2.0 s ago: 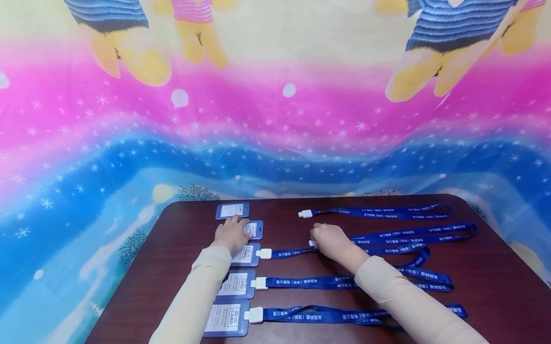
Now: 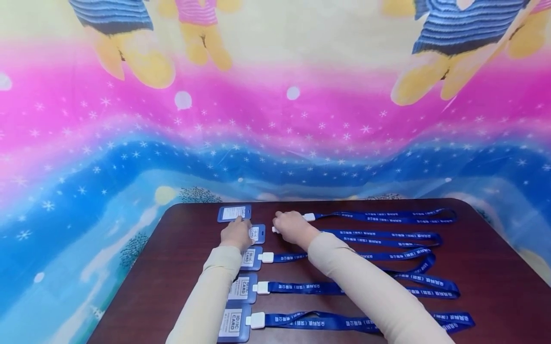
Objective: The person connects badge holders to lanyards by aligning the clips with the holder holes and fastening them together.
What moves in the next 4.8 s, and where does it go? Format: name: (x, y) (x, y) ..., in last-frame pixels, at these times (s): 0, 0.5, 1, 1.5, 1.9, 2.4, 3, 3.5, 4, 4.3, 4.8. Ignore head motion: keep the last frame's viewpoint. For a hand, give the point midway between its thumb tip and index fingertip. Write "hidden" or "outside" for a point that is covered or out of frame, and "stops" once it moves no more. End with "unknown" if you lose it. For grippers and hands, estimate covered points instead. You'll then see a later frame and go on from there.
blue lanyard with white clip: (362, 237) (354, 237) (353, 237) (351, 236) (350, 235) (349, 235) (356, 234) stops
left hand: (255, 235) (255, 235) (255, 235) (255, 235) (255, 234) (256, 234) (252, 230) (249, 228) (246, 219) (246, 211) (243, 212)
right hand: (281, 230) (273, 234) (271, 234) (272, 234) (269, 232) (268, 232) (280, 232) (303, 223) (317, 220) stops

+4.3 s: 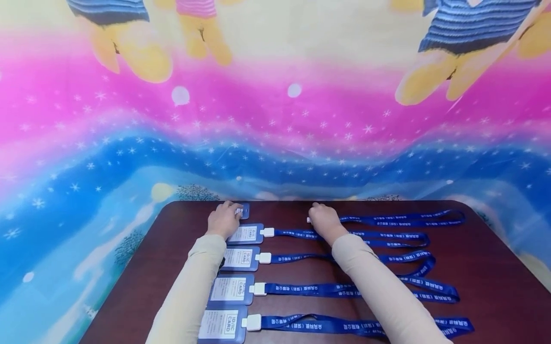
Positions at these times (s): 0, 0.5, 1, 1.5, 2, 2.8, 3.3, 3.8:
blue badge holder with white card: (237, 210) (237, 211) (242, 210) (255, 213) stops
blue lanyard with white clip: (389, 220) (389, 220) (388, 219) (389, 219) (383, 220) (350, 216) (346, 216) (346, 214)
left hand: (244, 210) (241, 211) (253, 210) (264, 212) stops
right hand: (315, 220) (316, 223) (315, 220) (315, 222) (309, 222) (279, 215) (275, 212) (273, 210)

